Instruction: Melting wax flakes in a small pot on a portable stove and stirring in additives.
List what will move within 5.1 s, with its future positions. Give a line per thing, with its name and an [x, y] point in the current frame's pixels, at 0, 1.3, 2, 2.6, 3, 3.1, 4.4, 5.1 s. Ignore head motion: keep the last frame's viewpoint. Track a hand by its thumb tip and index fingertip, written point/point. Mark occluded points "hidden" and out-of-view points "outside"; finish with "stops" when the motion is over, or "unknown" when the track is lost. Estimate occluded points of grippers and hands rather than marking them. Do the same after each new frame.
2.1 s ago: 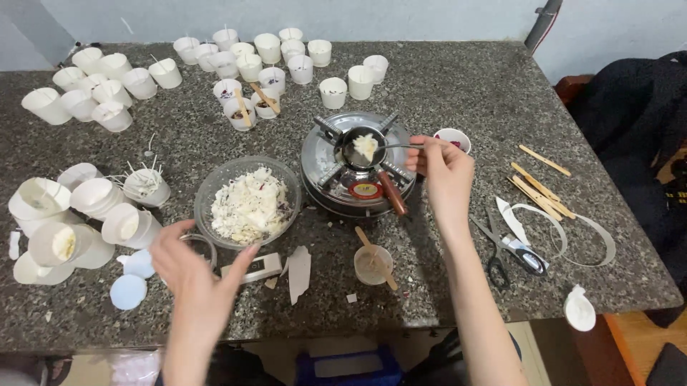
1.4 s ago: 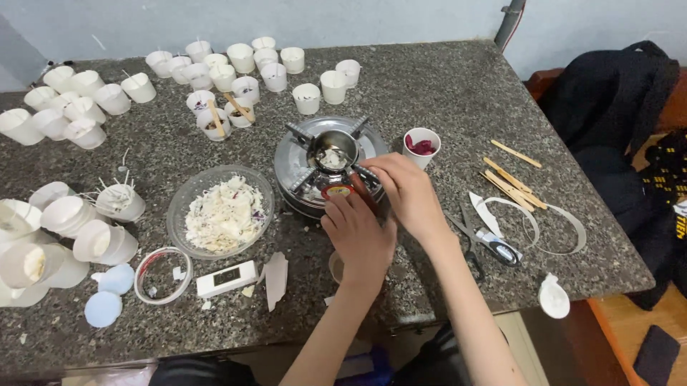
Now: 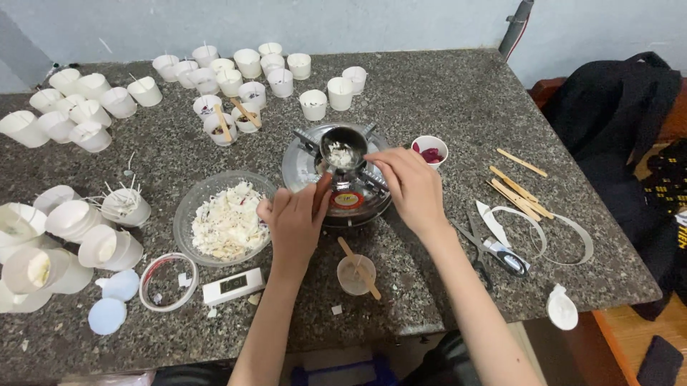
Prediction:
right hand: [377, 162]/[367, 160] [381, 162]/[370, 165] [386, 144]/[371, 146] [383, 157]/[367, 161] [370, 165]/[359, 170] [370, 164]/[359, 169] [361, 157]/[348, 166] [373, 154]/[362, 159]

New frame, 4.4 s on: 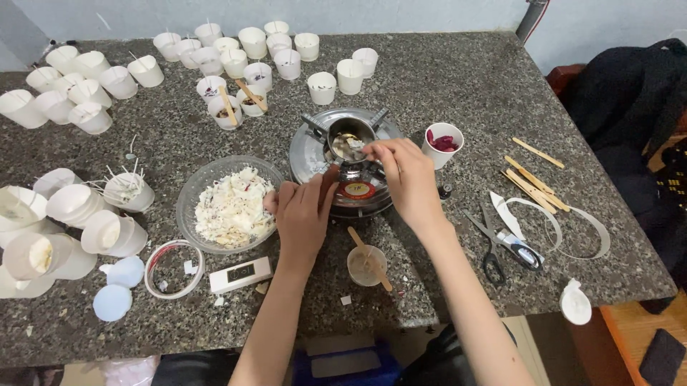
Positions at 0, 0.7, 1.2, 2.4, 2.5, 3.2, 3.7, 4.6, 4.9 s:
metal spoon: [366, 151] [370, 146] [372, 134] [359, 151] [360, 149] [365, 150] stops
right hand: [379, 144]/[365, 153] [392, 141]/[379, 146] [400, 127]/[384, 130] [376, 148]/[364, 152] [377, 149]/[364, 154] [383, 148]/[373, 151] stops

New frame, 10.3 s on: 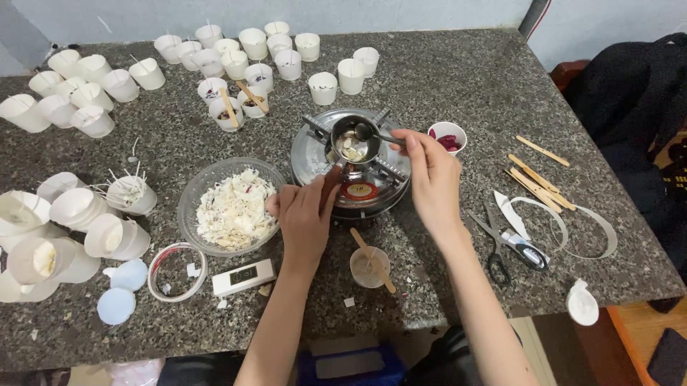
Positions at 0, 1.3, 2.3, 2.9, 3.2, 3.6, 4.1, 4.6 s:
metal spoon: [386, 138] [373, 157] [370, 157] [367, 160] [364, 160] [366, 160] [384, 154] [381, 137]
right hand: [412, 138]/[393, 134] [397, 150]/[380, 157] [391, 153]/[375, 158] [386, 159]/[375, 163] [385, 160]/[372, 165] [386, 159]/[374, 164] [408, 140]/[391, 150] [411, 134]/[395, 134]

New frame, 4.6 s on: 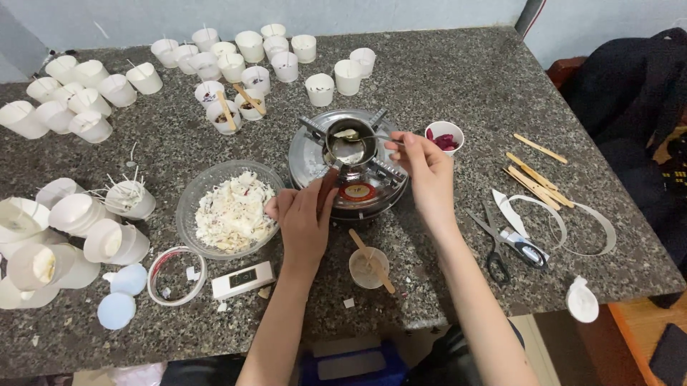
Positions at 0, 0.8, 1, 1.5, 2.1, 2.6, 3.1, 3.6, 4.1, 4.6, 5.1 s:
metal spoon: [378, 137] [366, 160] [365, 161] [364, 153] [355, 155] [366, 156] [360, 158] [382, 154] [377, 145] [376, 159] [381, 154]
right hand: [408, 134]/[392, 134] [381, 163]/[373, 165] [379, 163]/[373, 166] [375, 161]/[369, 159] [371, 163]/[362, 161] [383, 159]/[372, 159] [376, 163]/[368, 163] [401, 140]/[386, 150] [398, 143]/[382, 141] [395, 144]/[384, 157] [400, 134]/[386, 150]

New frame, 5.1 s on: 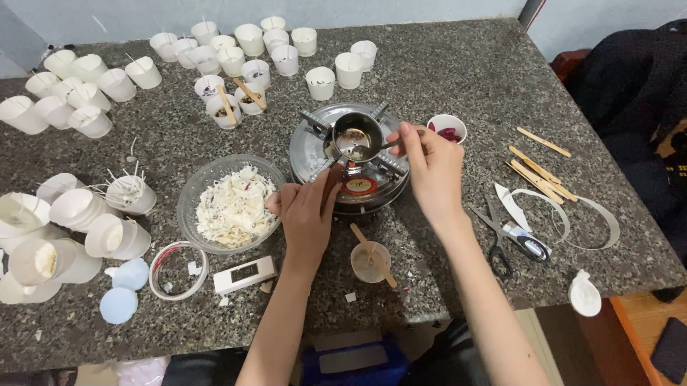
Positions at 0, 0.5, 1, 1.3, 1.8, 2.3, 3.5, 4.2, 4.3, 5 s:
metal spoon: [382, 147] [371, 146] [377, 121] [375, 128] [381, 125] [383, 128] [377, 134] [381, 125] stops
small steel pot with wooden handle: [356, 137] [354, 136] [358, 121] [353, 130] [356, 126] [356, 125] [358, 125] [359, 127] [358, 127] [353, 121]
left hand: [337, 185]/[329, 172] [336, 184]/[325, 168] [333, 153]/[325, 147] [325, 165]/[322, 155] [332, 171]/[322, 152] [332, 170]/[325, 153] [332, 169]/[325, 155] [337, 172]/[328, 159] [337, 171]/[328, 158] [334, 169]/[324, 153]
right hand: [402, 126]/[387, 143] [398, 127]/[381, 140] [405, 104]/[383, 121] [401, 125]/[385, 135] [409, 118]/[394, 125] [416, 122]/[396, 133] [402, 128]/[387, 136] [413, 114]/[394, 125] [413, 121]/[394, 128] [419, 116]/[395, 129]

